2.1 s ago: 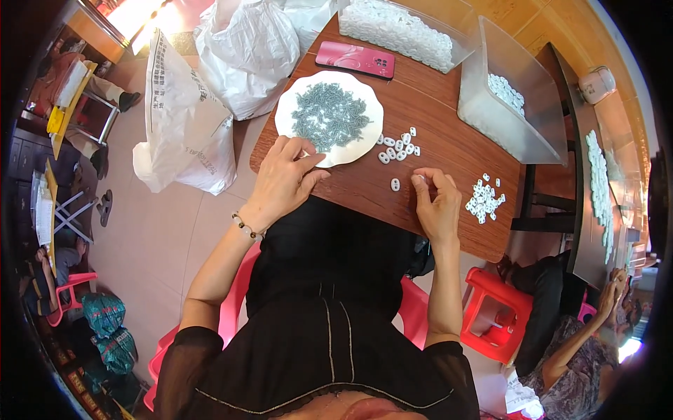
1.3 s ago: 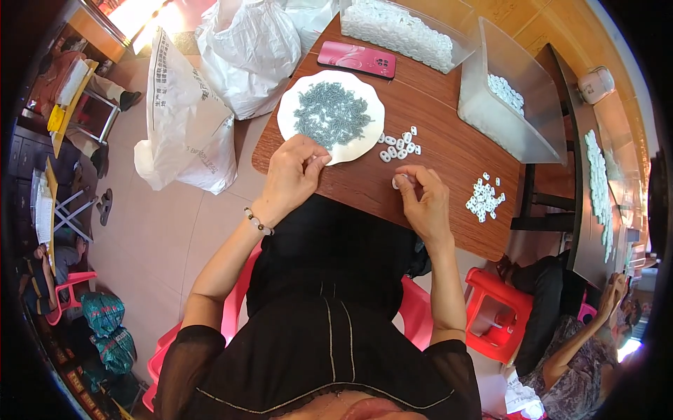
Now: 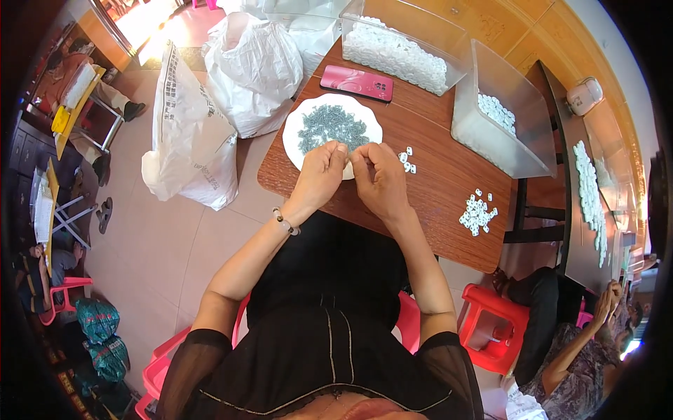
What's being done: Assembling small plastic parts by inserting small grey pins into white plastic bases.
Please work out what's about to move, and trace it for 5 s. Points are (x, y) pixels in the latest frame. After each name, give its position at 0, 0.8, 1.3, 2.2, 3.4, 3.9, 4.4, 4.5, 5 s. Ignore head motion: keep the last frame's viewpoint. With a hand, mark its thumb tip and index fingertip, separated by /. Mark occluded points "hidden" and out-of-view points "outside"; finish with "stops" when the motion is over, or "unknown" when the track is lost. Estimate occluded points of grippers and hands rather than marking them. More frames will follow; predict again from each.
left hand: (345, 147)/(341, 163) (346, 152)/(341, 174) (378, 203)/(374, 214) (380, 209)/(382, 214) (397, 223)/(398, 228) (397, 226)/(397, 228) (394, 226)/(392, 228) stops
right hand: (355, 156)/(360, 160) (357, 164)/(358, 160) (386, 211)/(390, 212) (395, 216)/(396, 212) (410, 225)/(406, 228) (409, 227)/(408, 234) (408, 228)/(406, 234) (407, 228)/(406, 234) (402, 230)/(404, 235)

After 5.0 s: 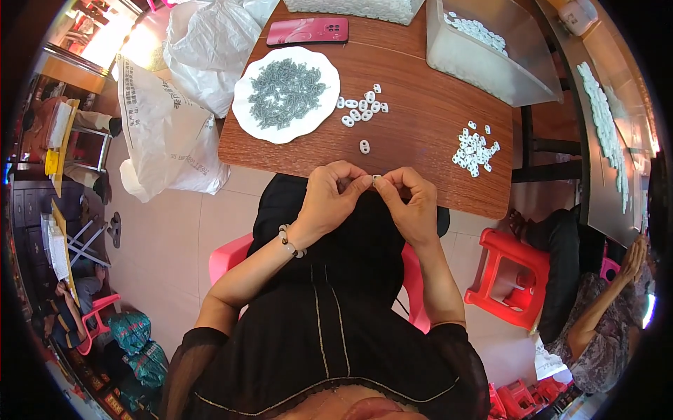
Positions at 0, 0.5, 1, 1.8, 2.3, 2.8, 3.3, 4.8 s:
white oval plastic base: (365, 146) (365, 146) (365, 146) (365, 146) (365, 146) (365, 146) (366, 156) (372, 180)
small white plastic insert: (376, 177) (382, 174) (381, 176) (379, 176) (386, 173) (395, 172) (399, 171) (388, 180)
small grey pin: hidden (374, 174) hidden hidden (377, 175) (387, 173) (390, 172) (380, 182)
left hand: (368, 180)/(366, 183) (367, 170)/(373, 181) (371, 177)/(375, 180) (371, 177)/(376, 181) (364, 173)/(373, 179) (367, 152)/(358, 140) (367, 162)/(365, 149) (366, 181)/(374, 173)
right hand: (380, 181)/(384, 186) (386, 176)/(386, 183) (385, 178)/(384, 184) (383, 178)/(383, 185) (389, 175)/(389, 182) (399, 175)/(398, 180) (401, 174)/(401, 179) (393, 183)/(395, 188)

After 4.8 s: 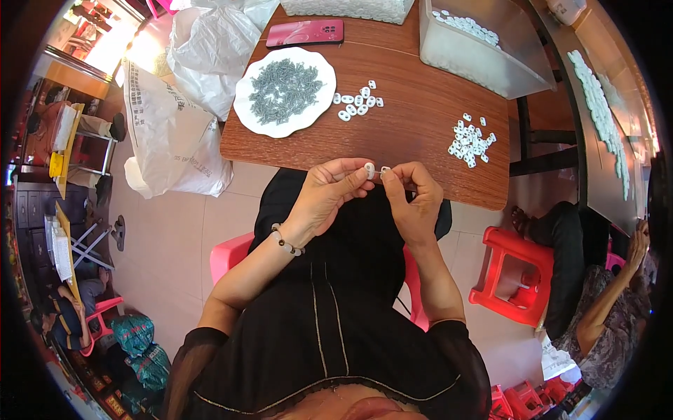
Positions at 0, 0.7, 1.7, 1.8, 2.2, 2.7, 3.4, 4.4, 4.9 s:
white oval plastic base: (369, 170) (368, 169) (371, 172) (371, 173) (373, 183) (367, 185) (365, 189) (371, 192) (375, 180)
small white plastic insert: (385, 170) (383, 171) (380, 174) (380, 177) (377, 189) (373, 189) (371, 192) hidden hidden
left hand: (363, 171)/(371, 164) (362, 172)/(369, 164) (363, 172)/(372, 167) (363, 172)/(373, 169) (364, 177)/(373, 180) (359, 177)/(366, 186) (359, 182)/(367, 190) (364, 188)/(374, 188) (365, 173)/(373, 185)
right hand: (390, 173)/(392, 178) (388, 173)/(391, 178) (377, 181)/(382, 181) (376, 182)/(381, 179) (369, 199)/(370, 160) (362, 199)/(363, 171) (359, 203)/(357, 174) (362, 200)/(362, 180) (372, 190)/(368, 166)

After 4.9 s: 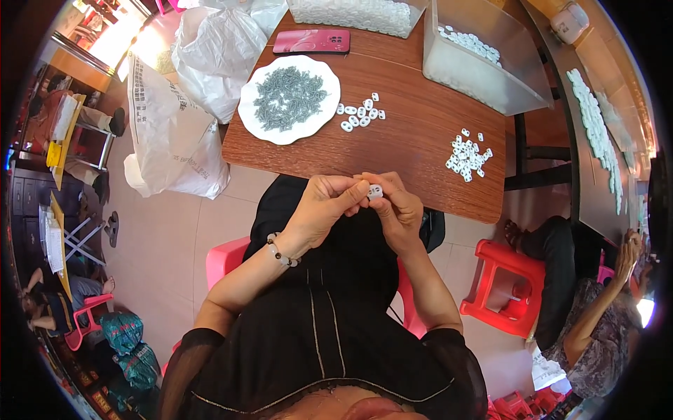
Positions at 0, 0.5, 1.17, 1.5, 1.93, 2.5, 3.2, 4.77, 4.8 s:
white oval plastic base: (374, 191) (374, 186) (370, 185) (373, 187) (370, 183) (450, 94) hidden hidden hidden
left hand: (364, 184)/(372, 196) (366, 180)/(374, 188) (361, 179)/(367, 193) (363, 182)/(369, 195) (362, 179)/(368, 191) (354, 182)/(364, 193) (354, 188)/(361, 200) (325, 154)/(327, 141) (321, 148)/(322, 135)
right hand: (371, 201)/(367, 176) (369, 199)/(367, 167) (366, 195)/(363, 170) (366, 194)/(363, 179) (367, 193)/(363, 170) (446, 97)/(446, 85) (426, 84)/(428, 82) (372, 185)/(368, 181) (372, 186)/(368, 182)

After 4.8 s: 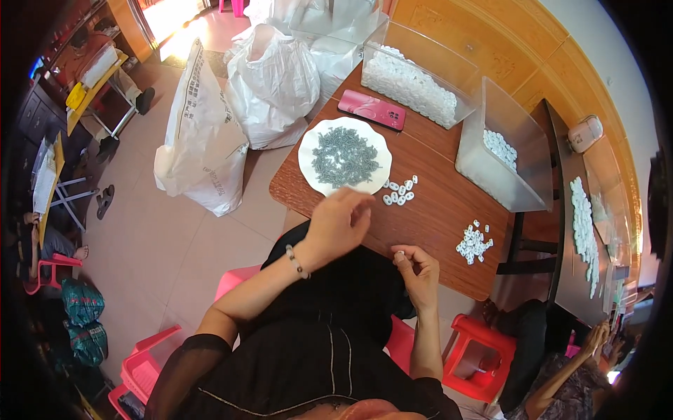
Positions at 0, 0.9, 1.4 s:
left hand: (367, 214)/(371, 203) (365, 177)/(360, 174) (366, 176)/(359, 172)
right hand: (398, 255)/(394, 250) (385, 259)/(383, 253) (384, 259)/(381, 254)

